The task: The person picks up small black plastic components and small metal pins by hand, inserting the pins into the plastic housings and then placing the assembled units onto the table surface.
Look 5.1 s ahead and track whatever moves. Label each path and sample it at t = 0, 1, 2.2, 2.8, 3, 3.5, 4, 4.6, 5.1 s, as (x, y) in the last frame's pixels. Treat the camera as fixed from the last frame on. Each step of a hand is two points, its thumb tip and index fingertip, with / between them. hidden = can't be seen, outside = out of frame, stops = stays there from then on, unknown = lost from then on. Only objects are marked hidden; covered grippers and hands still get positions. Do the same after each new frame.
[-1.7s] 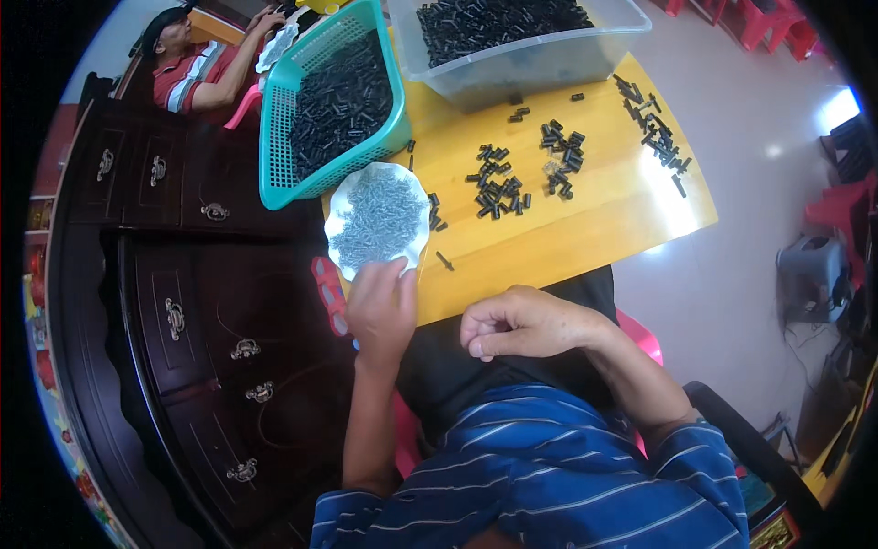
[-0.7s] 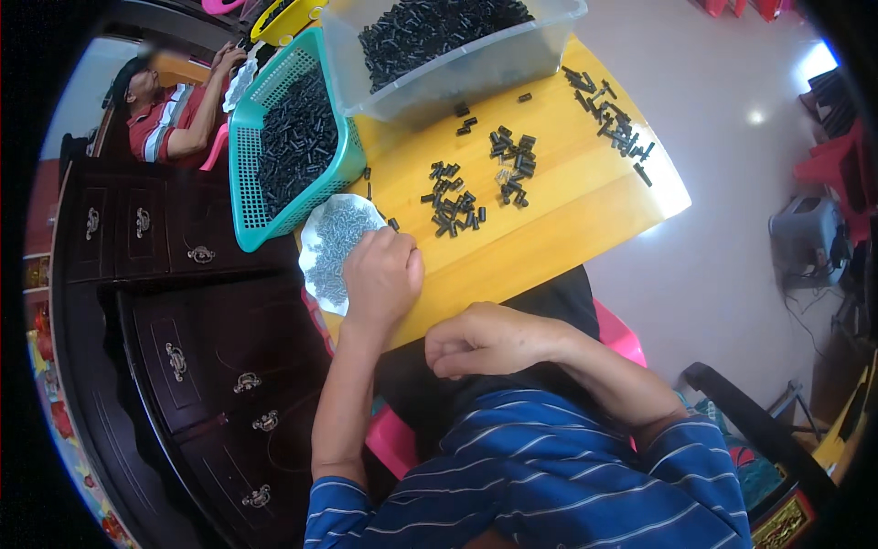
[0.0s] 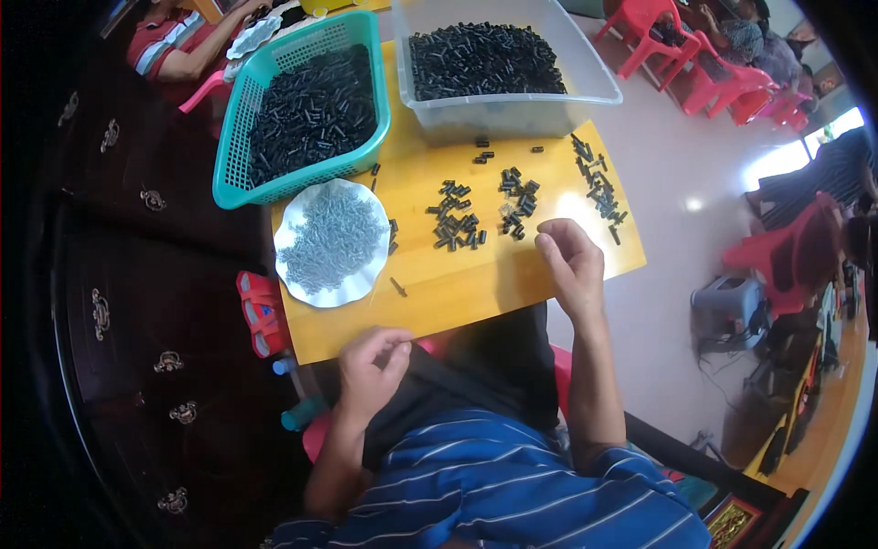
left hand: (401, 340)/(403, 332) (421, 356)/(420, 348) (429, 312)/(430, 306) (491, 254)/(489, 245) (475, 238)/(474, 230) (460, 202)/(459, 199) (461, 202)/(456, 199) (453, 187)/(450, 184) (480, 215)/(479, 210)
right hand: (541, 233)/(542, 229) (509, 152)/(504, 143) (549, 240)/(541, 231) (570, 227)/(564, 231) (568, 229)/(561, 234) (562, 230)/(555, 230) (539, 234)/(531, 232) (571, 232)/(562, 232) (573, 227)/(566, 228)

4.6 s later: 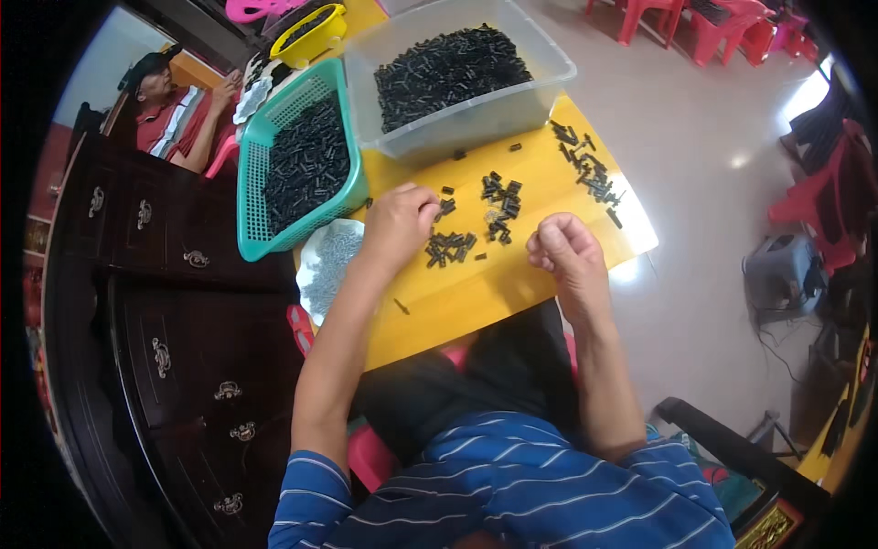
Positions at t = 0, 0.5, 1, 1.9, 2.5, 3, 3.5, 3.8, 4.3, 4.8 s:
left hand: (436, 203)/(433, 200) (469, 224)/(468, 219) (463, 224)/(460, 223) (463, 256)/(462, 255) (461, 288)/(466, 279) (452, 278)/(451, 275) (454, 276)/(450, 270) (461, 276)/(460, 270) (459, 272)/(459, 266) (459, 270)/(458, 267)
right hand: (544, 225)/(539, 227) (548, 219)/(544, 222) (527, 219)/(522, 224) (480, 261)/(474, 267) (476, 289)/(475, 294) (475, 263)/(470, 270) (474, 262)/(466, 268) (473, 264)/(467, 276) (479, 258)/(472, 274) (483, 268)/(471, 269)

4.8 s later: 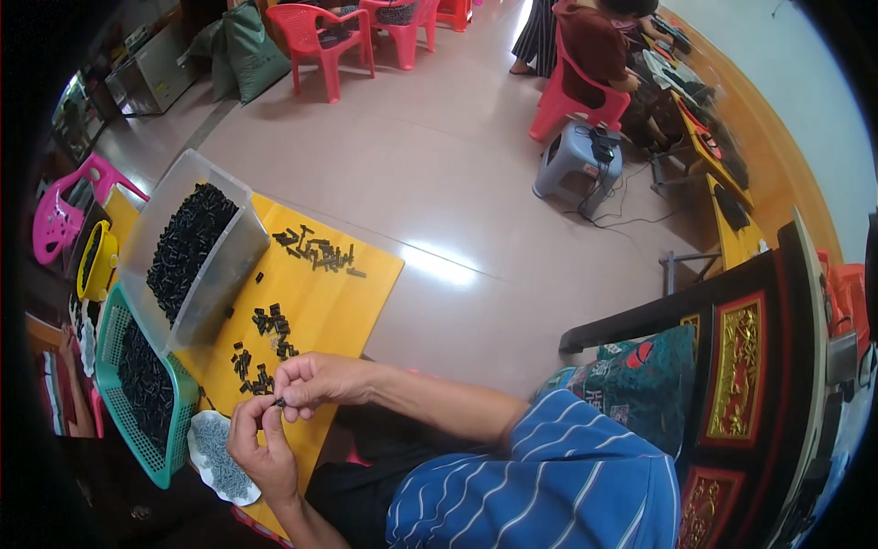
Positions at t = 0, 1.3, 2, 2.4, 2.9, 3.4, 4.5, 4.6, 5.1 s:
small black plastic housing: (280, 402) hidden (287, 391) (287, 385) (309, 320) (309, 312) (296, 333) (294, 332) (280, 345)
left hand: (268, 403)/(268, 401) (288, 409)/(281, 411) (282, 404)/(275, 395) (288, 409)/(286, 405) (287, 401)/(281, 396) (288, 366)/(283, 360) (303, 370)/(303, 366) (313, 373)/(313, 367) (329, 376)/(324, 366)
right hand: (283, 389)/(282, 394) (295, 404)/(293, 403) (292, 376)/(288, 378) (291, 371)/(286, 372) (314, 313)/(307, 311) (315, 304)/(310, 303) (299, 325)/(295, 322) (298, 325)/(293, 322) (289, 336)/(283, 334)

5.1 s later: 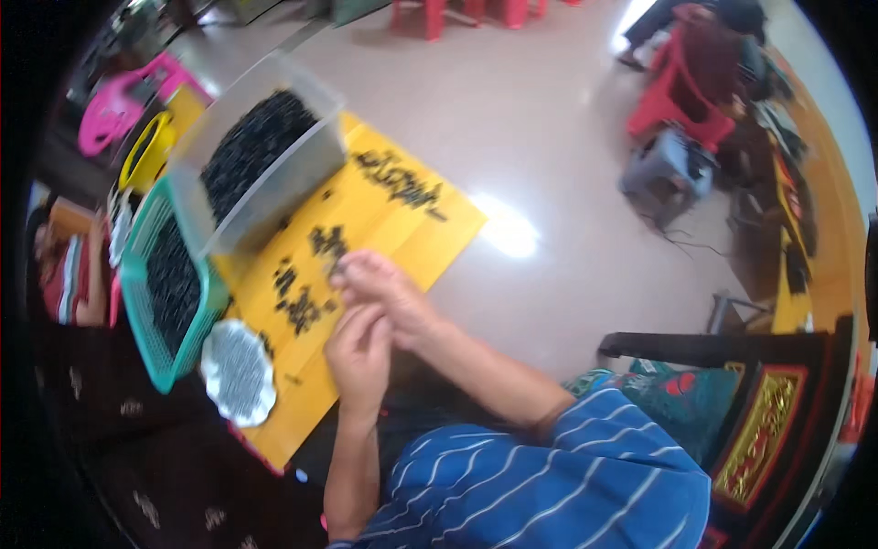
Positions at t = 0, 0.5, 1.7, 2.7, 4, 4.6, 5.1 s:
small black plastic housing: (339, 269) (340, 267) (330, 324) (325, 315) hidden hidden (338, 327)
left hand: (382, 315)/(381, 304) (343, 317)/(337, 304) (316, 330)/(294, 310) (326, 334)/(300, 298) (347, 333)/(332, 314) (347, 333)/(333, 307) (340, 343)/(325, 319)
right hand: (352, 262)/(345, 259) (349, 262)/(343, 258) (338, 316)/(335, 311) (336, 320)/(328, 320) (345, 315)/(348, 324) (343, 310)/(344, 320) (342, 312)/(352, 325)

